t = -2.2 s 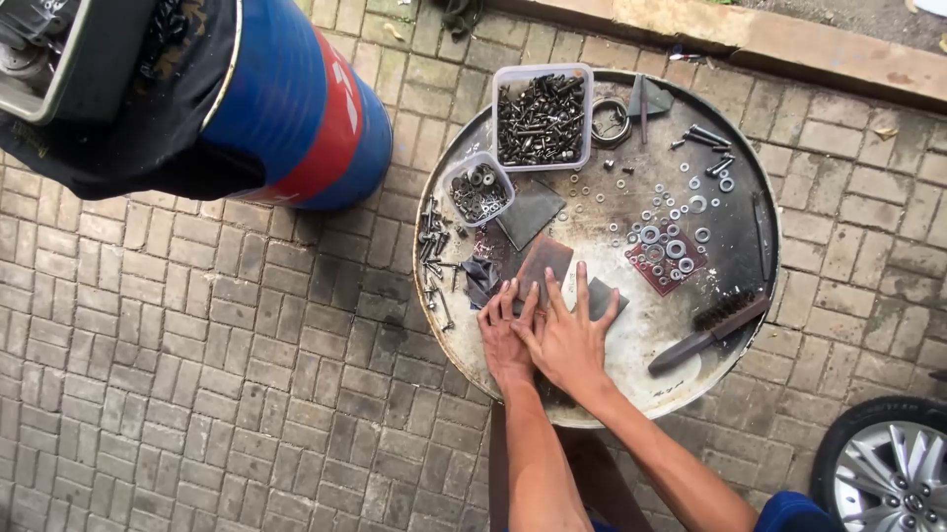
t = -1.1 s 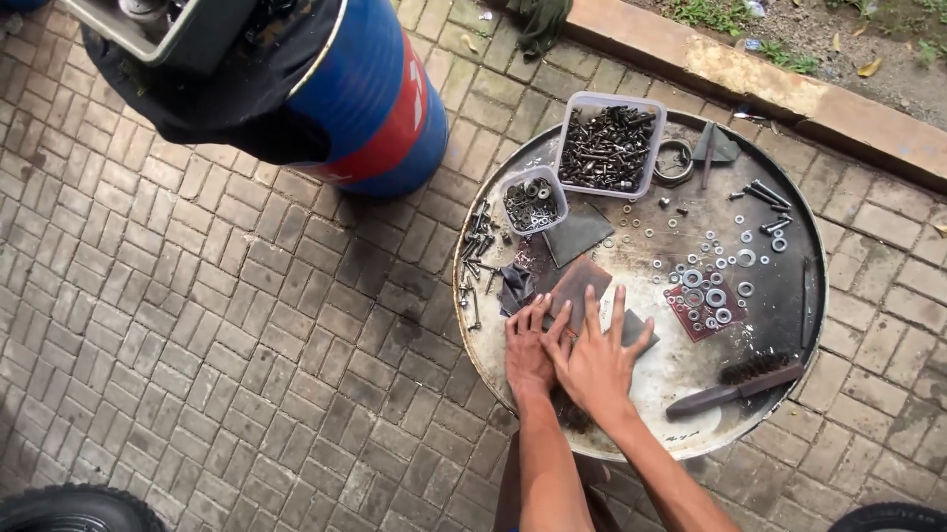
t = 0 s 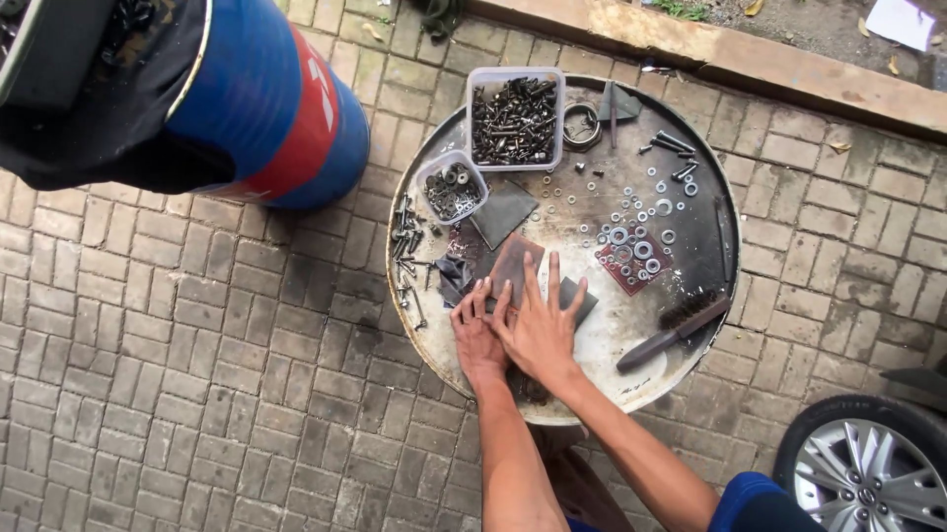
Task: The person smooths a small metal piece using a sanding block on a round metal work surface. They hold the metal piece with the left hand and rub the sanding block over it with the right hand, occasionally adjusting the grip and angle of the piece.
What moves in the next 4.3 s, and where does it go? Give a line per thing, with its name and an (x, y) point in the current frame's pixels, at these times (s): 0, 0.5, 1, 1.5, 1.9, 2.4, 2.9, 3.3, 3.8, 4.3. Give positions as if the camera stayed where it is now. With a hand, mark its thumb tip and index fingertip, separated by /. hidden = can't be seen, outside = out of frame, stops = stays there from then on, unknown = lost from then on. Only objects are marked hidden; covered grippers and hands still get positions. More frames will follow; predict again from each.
right hand: (492, 310)/(522, 271) (487, 332)/(524, 282) (504, 286)/(519, 242) (478, 311)/(514, 262) (483, 318)/(512, 267) (491, 307)/(513, 261) (475, 316)/(517, 268) (471, 300)/(516, 260) (483, 322)/(515, 283) (492, 313)/(516, 280)

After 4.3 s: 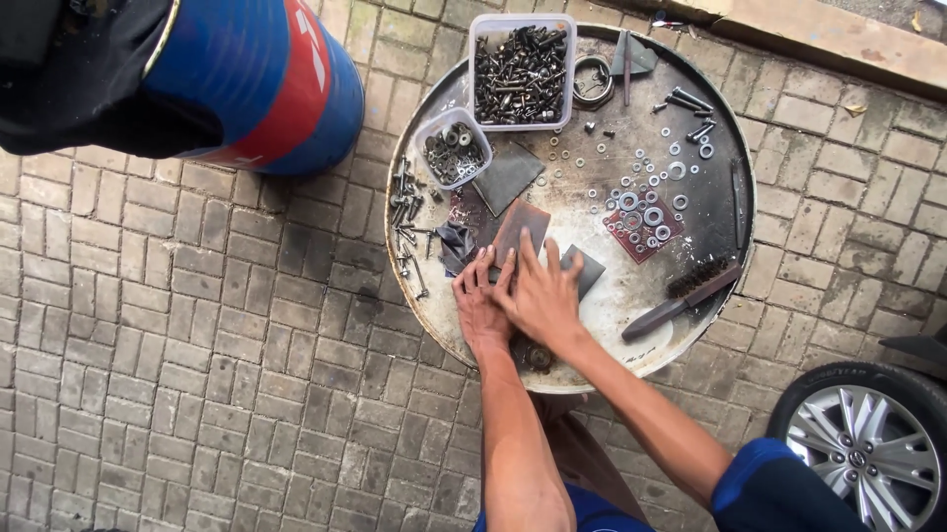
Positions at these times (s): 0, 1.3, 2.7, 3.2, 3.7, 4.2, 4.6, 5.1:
right hand: (496, 283)/(521, 248) (484, 305)/(519, 262) (506, 262)/(526, 228) (503, 266)/(523, 234) (504, 264)/(527, 233) (495, 279)/(526, 245) (490, 267)/(528, 224) (505, 256)/(529, 218)

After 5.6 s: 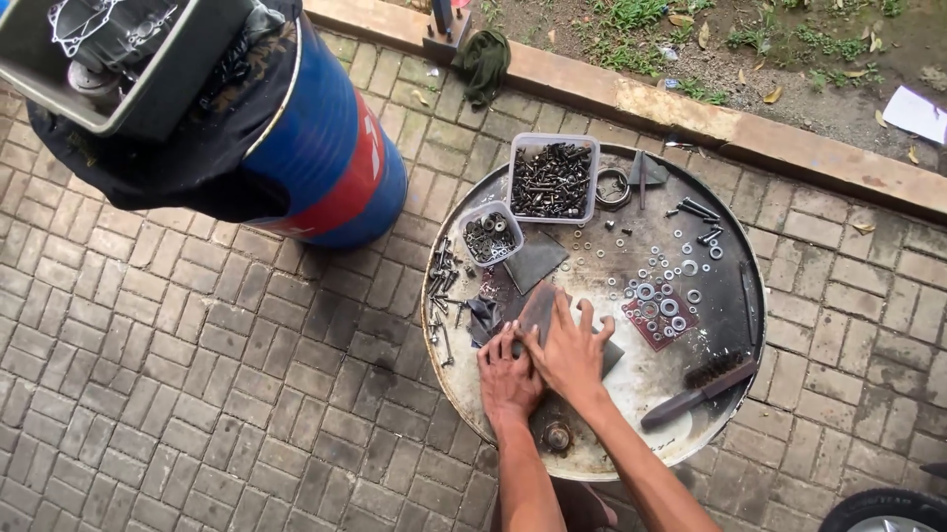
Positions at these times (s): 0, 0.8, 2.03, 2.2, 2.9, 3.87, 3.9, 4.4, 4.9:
right hand: (528, 329)/(551, 305) (521, 380)/(552, 345) (515, 358)/(551, 320) (514, 378)/(544, 335) (503, 331)/(533, 303) (485, 336)/(533, 296) (487, 328)/(538, 287) (495, 327)/(534, 290) (479, 355)/(522, 322)

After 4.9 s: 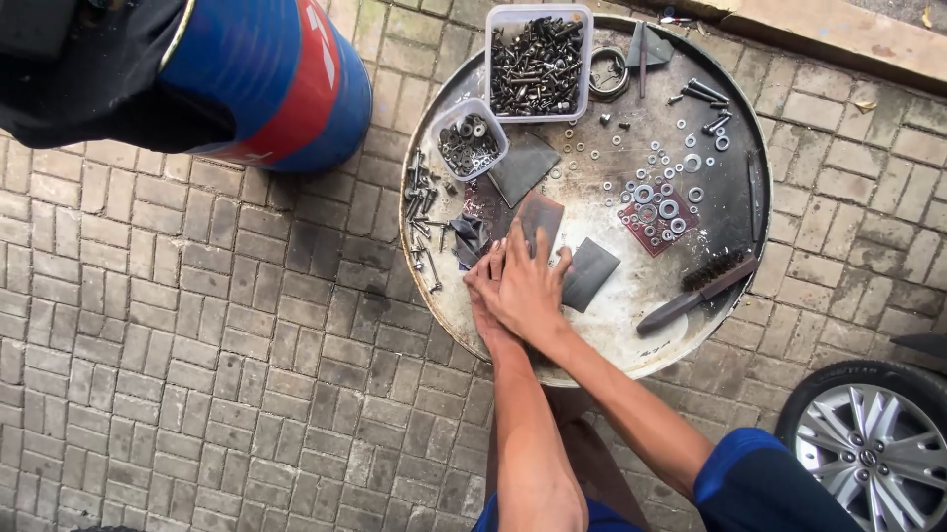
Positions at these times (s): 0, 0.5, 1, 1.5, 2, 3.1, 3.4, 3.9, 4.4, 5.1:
right hand: (468, 276)/(511, 237) (477, 248)/(520, 218) (510, 244)/(553, 200) (523, 265)/(552, 226) (550, 242)/(552, 242) (632, 225)/(635, 223) (607, 210)/(608, 204) (599, 205)/(605, 197) (576, 171)/(581, 160) (554, 243)/(554, 220)

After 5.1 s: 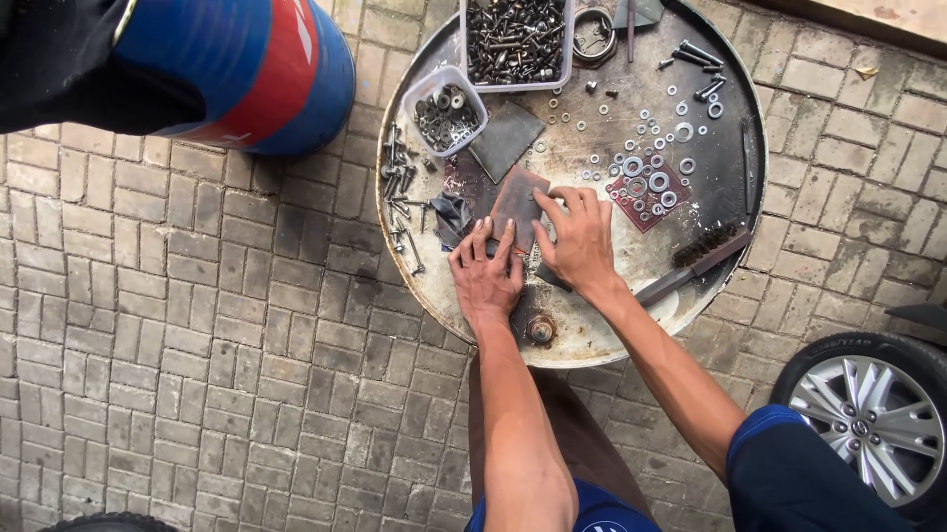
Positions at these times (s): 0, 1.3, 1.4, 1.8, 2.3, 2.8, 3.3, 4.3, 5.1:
right hand: (536, 221)/(536, 197) (507, 228)/(537, 183) (503, 266)/(528, 219) (502, 262)/(518, 213) (497, 253)/(515, 205) (491, 225)/(512, 192) (485, 245)/(519, 194) (476, 243)/(519, 194) (447, 253)/(502, 209)

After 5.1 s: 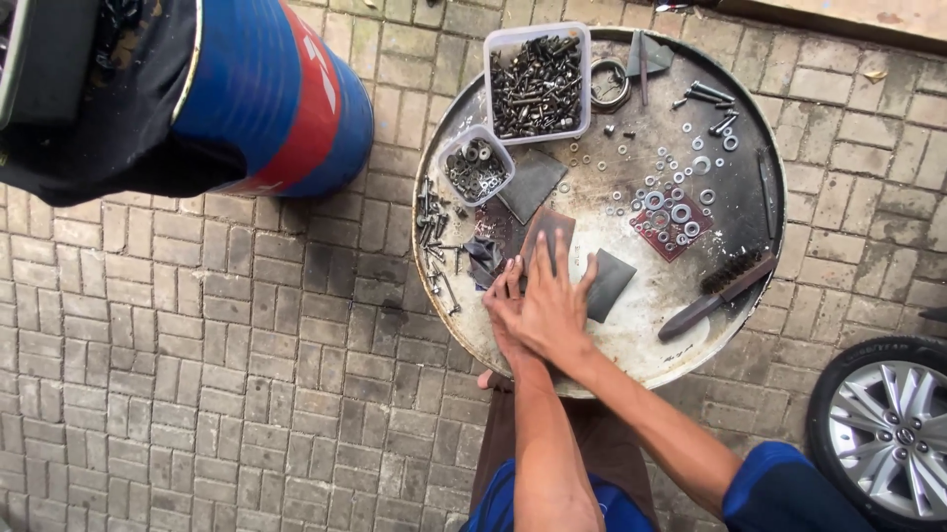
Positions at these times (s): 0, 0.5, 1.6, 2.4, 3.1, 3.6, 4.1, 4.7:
left hand: (545, 288)/(538, 265) (543, 287)/(534, 263) (552, 293)/(534, 265) (535, 301)/(531, 255) (524, 305)/(536, 253) stops
right hand: (485, 297)/(532, 251) (486, 261)/(539, 219) (489, 267)/(540, 223) (499, 282)/(536, 231) (517, 289)/(539, 245) (517, 297)/(541, 252) (510, 282)/(540, 229) (504, 291)/(536, 253)

